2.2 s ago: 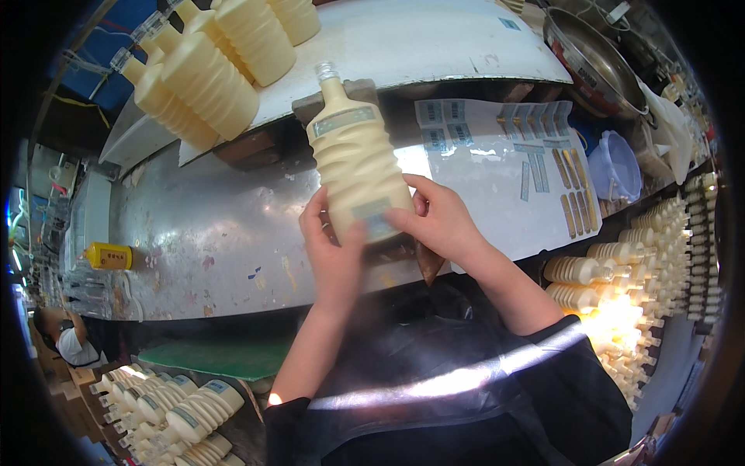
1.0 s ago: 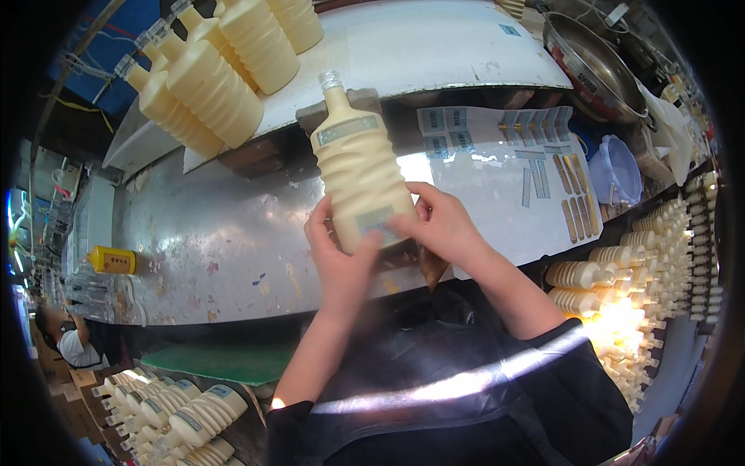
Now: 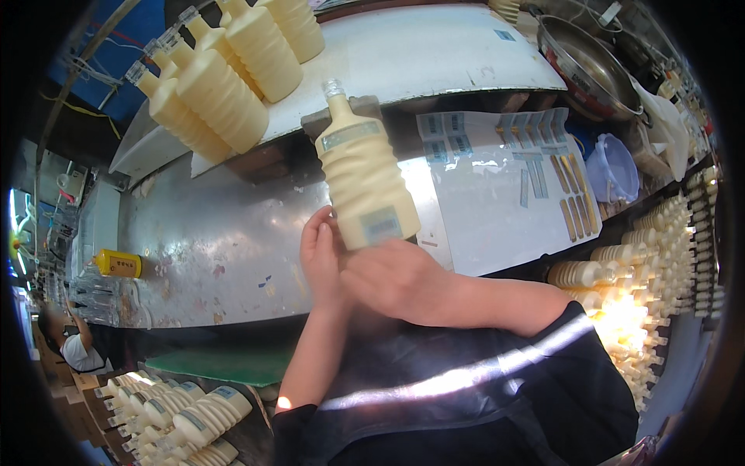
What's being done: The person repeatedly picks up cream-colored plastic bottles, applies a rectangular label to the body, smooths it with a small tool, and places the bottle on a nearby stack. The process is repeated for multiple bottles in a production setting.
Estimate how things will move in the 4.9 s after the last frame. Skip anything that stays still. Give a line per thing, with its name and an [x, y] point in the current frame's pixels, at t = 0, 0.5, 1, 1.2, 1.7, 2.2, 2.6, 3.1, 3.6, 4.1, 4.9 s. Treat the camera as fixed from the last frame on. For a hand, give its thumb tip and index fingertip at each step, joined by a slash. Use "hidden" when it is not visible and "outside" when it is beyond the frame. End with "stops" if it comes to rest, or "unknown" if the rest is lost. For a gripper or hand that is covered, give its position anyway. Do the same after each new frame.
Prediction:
cream ribbed bottle with blue labels: [365, 181] [364, 179] [362, 181] [365, 182] [360, 181] [360, 177] [360, 177] [365, 180] [352, 248] outside [221, 451]
flat brown scraper: [425, 213] [413, 198] [414, 200] [415, 201] [416, 202] [404, 205] [403, 174] [402, 142] [416, 153] [351, 140] [355, 166]
left hand: [322, 224]/[329, 208] [365, 219]/[331, 198] [349, 216]/[336, 201] [333, 214]/[337, 201] [351, 219]/[330, 198] [326, 200]/[311, 179] [309, 118]/[315, 110] [334, 92]/[325, 87] [316, 176]/[297, 176] outside [193, 457]/[194, 464]
right hand: [367, 280]/[361, 273] [421, 204]/[425, 175] [408, 243]/[400, 235] [376, 288]/[354, 277] [415, 204]/[425, 185] [416, 209]/[416, 189] [362, 149]/[353, 135] [401, 127]/[402, 116] [420, 141]/[416, 121] [345, 116]/[337, 106] [346, 151]/[340, 142]

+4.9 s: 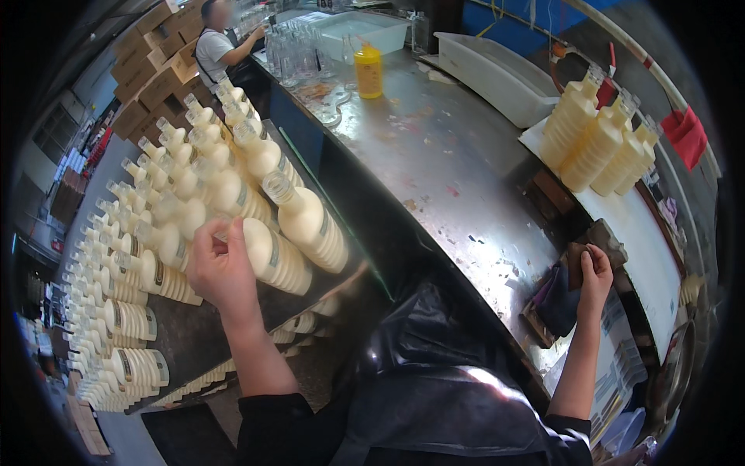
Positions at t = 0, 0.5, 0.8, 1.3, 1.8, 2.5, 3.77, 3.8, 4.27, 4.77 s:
cream ribbed bottle: [591, 151] [591, 151] [591, 151] [591, 151] [587, 149] [573, 286] [570, 271] stops
flat brown scraper: [576, 264] [647, 305] [649, 324] [651, 358] [626, 363] [568, 337] [536, 411] [536, 411] [532, 443] [530, 445]
left hand: [234, 222]/[224, 226] [252, 220]/[216, 213] [454, 200]/[454, 169] [562, 135]/[556, 101] [620, 119]/[608, 95] [597, 257]/[606, 224] [562, 289]/[565, 246] stops
right hand: [585, 253]/[586, 245] [656, 307]/[659, 295] unknown

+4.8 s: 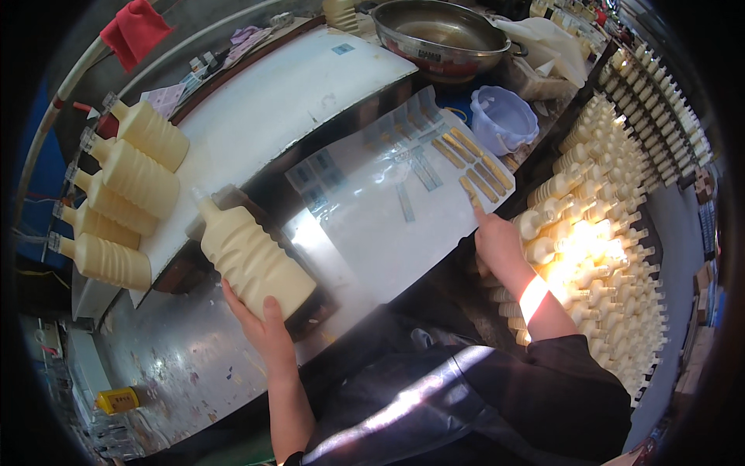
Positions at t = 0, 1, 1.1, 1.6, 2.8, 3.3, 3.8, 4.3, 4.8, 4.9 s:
cream ribbed bottle: [255, 262] [262, 255] [263, 256] [267, 256] [260, 259] [270, 264] [268, 266] [256, 263] stops
flat brown scraper: [482, 266] [484, 246] [483, 246] [492, 251] [282, 240] [294, 238] [290, 254] [279, 253] [314, 224] [347, 155]
gold strip label: [470, 193] [466, 208] [466, 208] [475, 209] [207, 236] [224, 234] [228, 233] [217, 224] [222, 199] [266, 136]
left hand: [266, 298]/[224, 279] [283, 290]/[236, 278] [284, 290]/[236, 278] [289, 294]/[240, 279] [304, 306]/[284, 281] [224, 242]/[218, 239] [215, 250]/[216, 241] [225, 232]/[218, 224] [198, 233]/[189, 230] [205, 248]/[192, 241]
right hand: [482, 229]/[478, 214] [478, 215]/[480, 223] [476, 214]/[477, 223] [483, 219]/[483, 230] [232, 221]/[240, 222] [245, 222]/[258, 225] [247, 221]/[256, 223] [241, 220]/[236, 208] [253, 179]/[252, 191] [293, 114]/[293, 124]

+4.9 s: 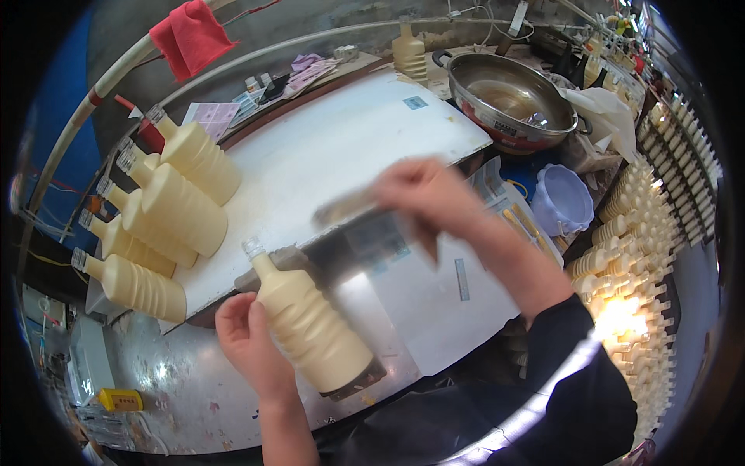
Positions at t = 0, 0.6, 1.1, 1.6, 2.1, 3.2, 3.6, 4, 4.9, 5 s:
flat brown scraper: [426, 240] [401, 272] [377, 302] [352, 318] [352, 320] [346, 320] [347, 320] [347, 319] [349, 316] [351, 313]
gold strip label: [346, 207] [314, 250] [287, 287] stops
left hand: [257, 306]/[243, 295] [286, 328]/[256, 303] [290, 327]/[249, 297] [262, 298]/[266, 290] [261, 299]/[265, 290] [275, 294]/[262, 289] stops
right hand: [376, 185]/[372, 193] [527, 97]/[532, 95] [302, 267]/[311, 270] [304, 278]/[316, 282] [300, 281]/[305, 269] [294, 285]/[303, 271] [295, 285]/[304, 271] [297, 281]/[301, 271] [298, 276]/[299, 272] [299, 274]/[298, 269]

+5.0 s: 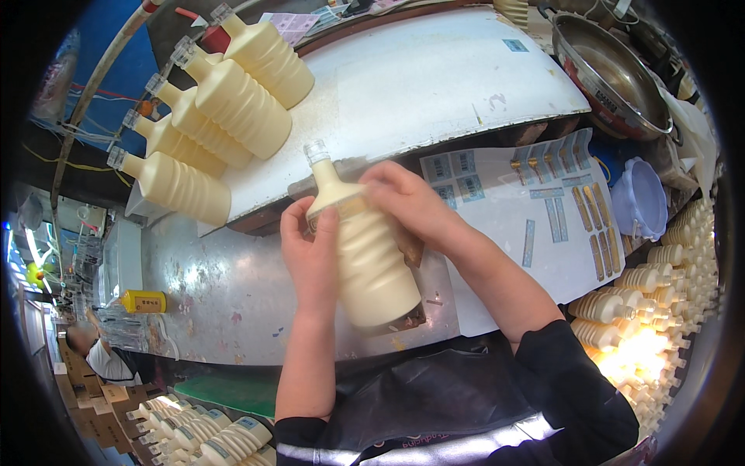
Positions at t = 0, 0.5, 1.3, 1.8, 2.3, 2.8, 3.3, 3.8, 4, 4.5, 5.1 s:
flat brown scraper: [409, 246] [407, 183] [383, 187] [407, 239] [409, 239] [413, 239] [419, 237] [413, 242] [410, 231] [386, 189] [343, 180]
gold strip label: [346, 206] [348, 207] [351, 206] [346, 207] [345, 209] [351, 209] [361, 206] [353, 211] [354, 209] [352, 208] [357, 201]
left hand: [329, 208]/[315, 201] [315, 205]/[319, 198] [319, 203]/[326, 197] [311, 210]/[333, 201] [291, 216]/[334, 196] [310, 209]/[333, 199] [322, 205]/[332, 201] [316, 207]/[329, 203] [298, 205]/[327, 201] [308, 214]/[327, 201] [297, 221]/[328, 198]
right hand: [362, 190]/[362, 186] [399, 151]/[391, 149] [391, 179]/[387, 155] [367, 188]/[362, 187] [365, 193]/[365, 189] [369, 194]/[366, 188] [377, 192]/[373, 184] [372, 196]/[367, 188] [390, 174]/[381, 185] [385, 197]/[383, 173] [319, 263]/[306, 254]

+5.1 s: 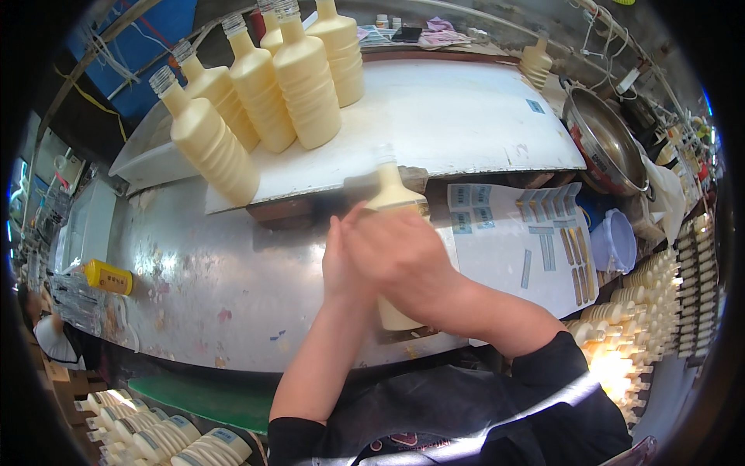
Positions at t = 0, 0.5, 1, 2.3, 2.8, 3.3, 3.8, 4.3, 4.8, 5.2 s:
cream ribbed bottle: [399, 256] [401, 267] [399, 258] [399, 258] [398, 253] [405, 230] [396, 255] [387, 257] [391, 254] [397, 252]
flat brown scraper: [401, 185] [370, 172] [405, 170] [391, 173] [421, 167] [421, 172] [421, 177] [499, 273] hidden hidden
gold strip label: [397, 209] [391, 212] [386, 215] hidden [384, 215] [402, 206] [384, 209] [371, 214] [375, 212] [387, 206]
blue label with gold emblem: [525, 206] [525, 206] [525, 206] [525, 206] [525, 206] [525, 206] [525, 206] [512, 227] [503, 250] [487, 295]
left hand: [332, 218]/[367, 201] [359, 210]/[365, 209] [410, 252]/[366, 211] [406, 257]/[364, 208] [409, 263]/[347, 215] [410, 268]/[375, 233] [405, 275]/[348, 216] [391, 294]/[341, 240] [393, 291]/[343, 239] [390, 291]/[348, 251]
right hand: [369, 258]/[359, 247] [387, 183]/[389, 151] [416, 177]/[414, 151] [410, 183]/[413, 152] [428, 183]/[432, 155] [344, 194]/[347, 178] [428, 187]/[439, 159] [508, 239]/[506, 244] [484, 291]/[484, 271] [472, 342]/[478, 320]

